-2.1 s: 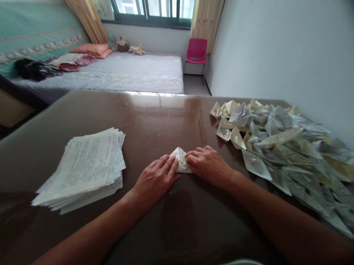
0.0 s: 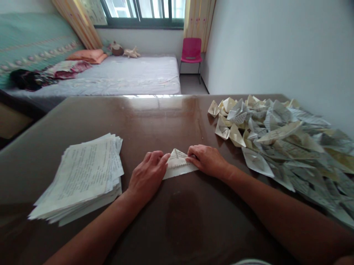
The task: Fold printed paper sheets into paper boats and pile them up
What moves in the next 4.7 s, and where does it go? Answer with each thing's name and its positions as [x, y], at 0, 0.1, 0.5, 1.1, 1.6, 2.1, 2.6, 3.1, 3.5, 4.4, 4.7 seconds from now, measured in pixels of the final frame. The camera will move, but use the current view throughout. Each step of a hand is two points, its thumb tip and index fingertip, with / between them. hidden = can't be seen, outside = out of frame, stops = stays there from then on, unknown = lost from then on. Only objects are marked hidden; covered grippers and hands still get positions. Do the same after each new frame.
folded printed paper sheet: [178, 164] [179, 164] [177, 161] [177, 164] [175, 167] [183, 181] [176, 153] [178, 155] [179, 154] stops
left hand: [165, 166]/[170, 157] [167, 170]/[175, 160] [171, 176]/[179, 166] [160, 174]/[164, 173] [166, 163]/[170, 166] [179, 175]/[175, 178] [165, 163]/[163, 151] [169, 167]/[172, 164] [167, 158]/[169, 154] [169, 165]/[178, 156] [173, 170]/[183, 161]
right hand: [188, 159]/[191, 158] [188, 159]/[191, 158] [189, 170]/[183, 165] [185, 163]/[190, 156] [186, 159]/[186, 157] [180, 170]/[181, 152] [186, 157]/[185, 157] [190, 164]/[186, 165] [192, 153]/[192, 153] stops

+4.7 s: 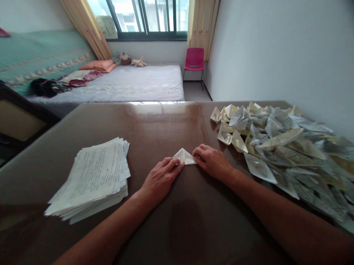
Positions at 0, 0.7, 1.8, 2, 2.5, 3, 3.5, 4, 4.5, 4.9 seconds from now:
folded printed paper sheet: [184, 157] [181, 160] [187, 167] [188, 167] [192, 184] [190, 186] [192, 187] [193, 182] [192, 184] [190, 180]
left hand: [177, 174]/[186, 165] [169, 173]/[173, 169] [192, 181]/[192, 175] [191, 182]/[193, 175] [190, 184]/[195, 171] [192, 192]/[194, 180] [192, 192]/[194, 182] [192, 188]/[189, 186] [191, 187]/[190, 183] [190, 185]/[192, 174]
right hand: [195, 158]/[194, 158] [198, 176]/[196, 164] [197, 170]/[199, 173] [196, 169]/[200, 173] [198, 180]/[198, 181] [200, 176]/[200, 178] [200, 189]/[198, 181] [194, 180]/[194, 178] [197, 183]/[198, 183] [196, 178]/[197, 172]

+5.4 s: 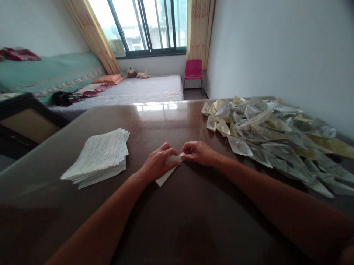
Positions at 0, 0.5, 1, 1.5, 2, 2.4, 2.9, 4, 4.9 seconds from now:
folded printed paper sheet: [170, 166] [171, 168] [171, 168] [177, 152] [169, 149] [165, 140] [172, 152] [177, 156] [180, 157]
left hand: [179, 163]/[178, 156] [178, 158]/[179, 153] [179, 157]/[180, 154] [170, 147]/[172, 144] [181, 160]/[183, 158] [162, 141]/[158, 137] [163, 152]/[164, 147] [177, 159]/[179, 153] [177, 160]/[179, 159]
right hand: [183, 157]/[184, 155] [185, 153]/[182, 153] [183, 158]/[183, 159] [190, 144]/[192, 148] [182, 157]/[185, 164] [191, 137]/[190, 138] [192, 141]/[190, 140] [186, 154]/[184, 156] [183, 157]/[181, 159]

